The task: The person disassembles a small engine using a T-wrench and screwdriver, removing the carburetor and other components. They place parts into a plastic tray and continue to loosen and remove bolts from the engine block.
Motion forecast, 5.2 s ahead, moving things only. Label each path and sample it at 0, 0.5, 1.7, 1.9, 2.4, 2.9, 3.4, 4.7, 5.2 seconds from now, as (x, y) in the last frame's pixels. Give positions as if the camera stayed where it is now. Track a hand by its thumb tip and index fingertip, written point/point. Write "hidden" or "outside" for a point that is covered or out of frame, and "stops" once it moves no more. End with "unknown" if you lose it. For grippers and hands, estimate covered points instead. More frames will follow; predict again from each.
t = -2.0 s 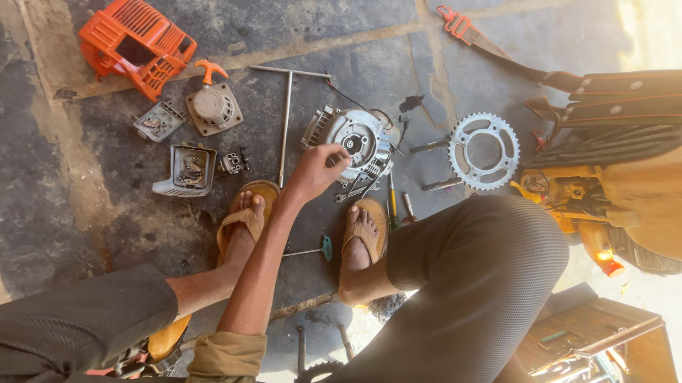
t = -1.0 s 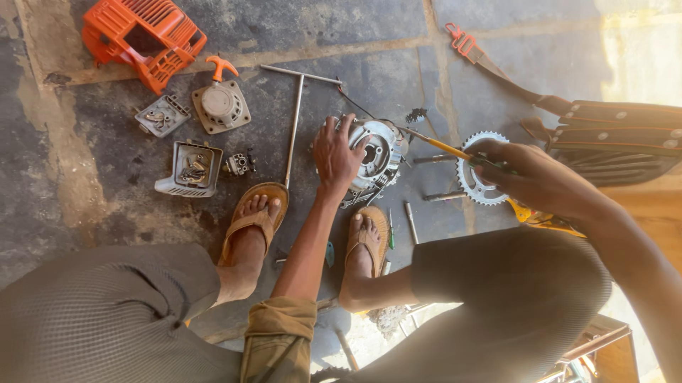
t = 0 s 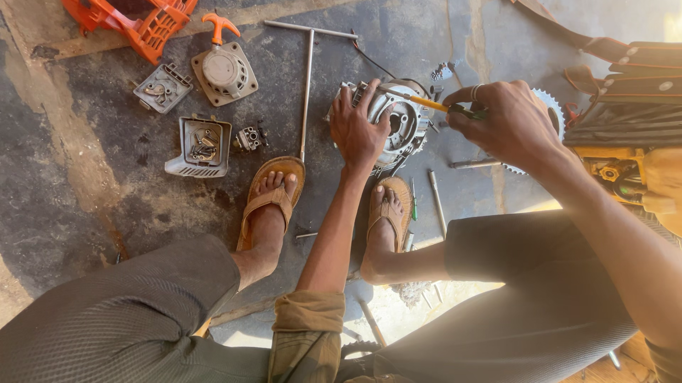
screwdriver with green handle and yellow shaft: (429, 103) (428, 104) (420, 95) (425, 100) (407, 106) (417, 91) (414, 96) stops
curved metal flywheel cover: (387, 94) (387, 96) (389, 99) (388, 97) (382, 110) (375, 125) stops
left hand: (390, 111)/(374, 79) (390, 111)/(375, 80) (392, 112)/(374, 78) (391, 110)/(373, 78) (389, 111)/(402, 89) (403, 96)/(418, 89) (406, 100)/(419, 93) (404, 102)/(420, 100) (405, 100)/(418, 101)
right hand: (450, 117)/(447, 101) (449, 117)/(447, 101) (459, 114)/(434, 91) (453, 106)/(441, 75) (431, 124)/(413, 108) (444, 91)/(443, 83) (445, 90)/(451, 89) stops

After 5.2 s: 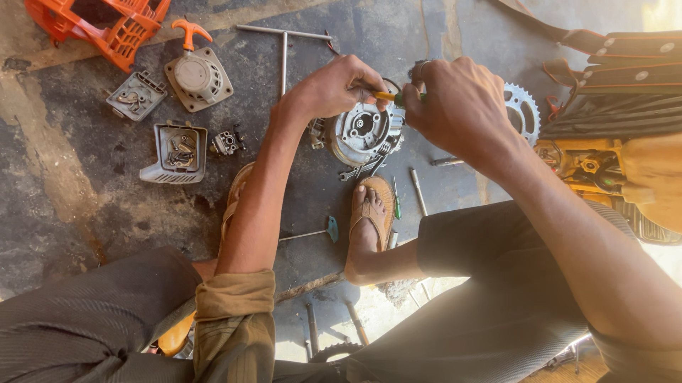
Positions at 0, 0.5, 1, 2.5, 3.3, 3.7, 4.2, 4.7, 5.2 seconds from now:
screwdriver with green handle and yellow shaft: (384, 97) (386, 98) (382, 90) stops
left hand: (375, 100)/(389, 100) (374, 101)/(390, 99) (373, 93)/(385, 88) (382, 94)/(379, 79) (380, 98)/(381, 81) (374, 91)/(386, 85) (376, 90)/(385, 78) (379, 92)/(383, 81) (372, 95)/(379, 80)
right hand: (411, 88)/(416, 89) (410, 90)/(430, 111) (403, 99)/(404, 69) (412, 66)/(427, 61) (408, 72)/(426, 69) (414, 93)/(419, 73) (420, 91)/(421, 65) (409, 88)/(418, 59) (404, 84)/(416, 68)

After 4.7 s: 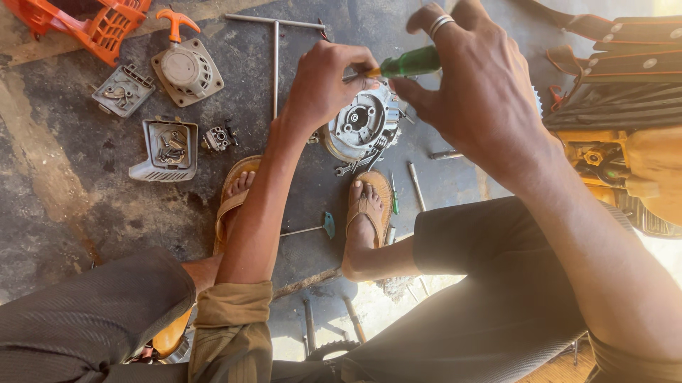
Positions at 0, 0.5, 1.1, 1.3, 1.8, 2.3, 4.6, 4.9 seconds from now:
screwdriver with green handle and yellow shaft: (374, 72) (377, 75) (389, 74) (397, 62) (393, 78) (401, 73) (411, 162) (389, 196)
curved metal flywheel cover: (329, 121) (329, 121) (329, 121) (329, 121) (329, 121) (329, 121) (409, 138) (446, 128)
small metal screw: hidden hidden (340, 82) (331, 79) (164, 134) (168, 134) hidden hidden
left hand: (376, 81)/(379, 68) (369, 84)/(376, 68) (338, 85)/(346, 81) (333, 77)/(338, 71) (175, 129)/(174, 125) (177, 135)/(174, 127) (361, 151)/(342, 85) (360, 157)/(343, 85)
right hand: (406, 76)/(415, 43) (401, 71)/(413, 53) (432, 56)/(434, 47) (450, 38)/(454, 25) (447, 49)/(448, 41) (456, 33)/(458, 25) (409, 203)/(408, 184) (393, 213)/(391, 212)

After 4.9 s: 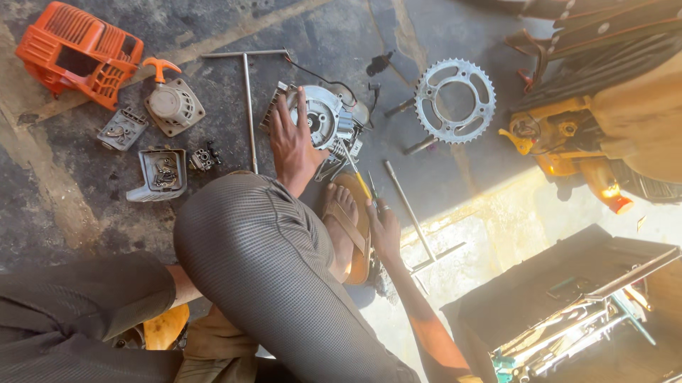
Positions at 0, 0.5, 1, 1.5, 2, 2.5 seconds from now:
screwdriver with green handle and yellow shaft: (364, 187) (359, 182) (358, 178) (363, 174) (314, 134) (376, 205)
curved metal flywheel cover: (317, 94) (313, 95) (313, 96) (313, 98) (311, 95) (293, 73)
left hand: (329, 153)/(295, 88) (329, 153)/(294, 88) (327, 156)/(292, 91) (328, 156)/(295, 94) (331, 159)/(292, 93) (310, 129)/(261, 69)
right hand: (369, 202)/(371, 202) (370, 193)/(368, 193) (370, 189)/(365, 194) (375, 179)/(371, 190) (331, 151)/(333, 149) (384, 216)/(381, 217)

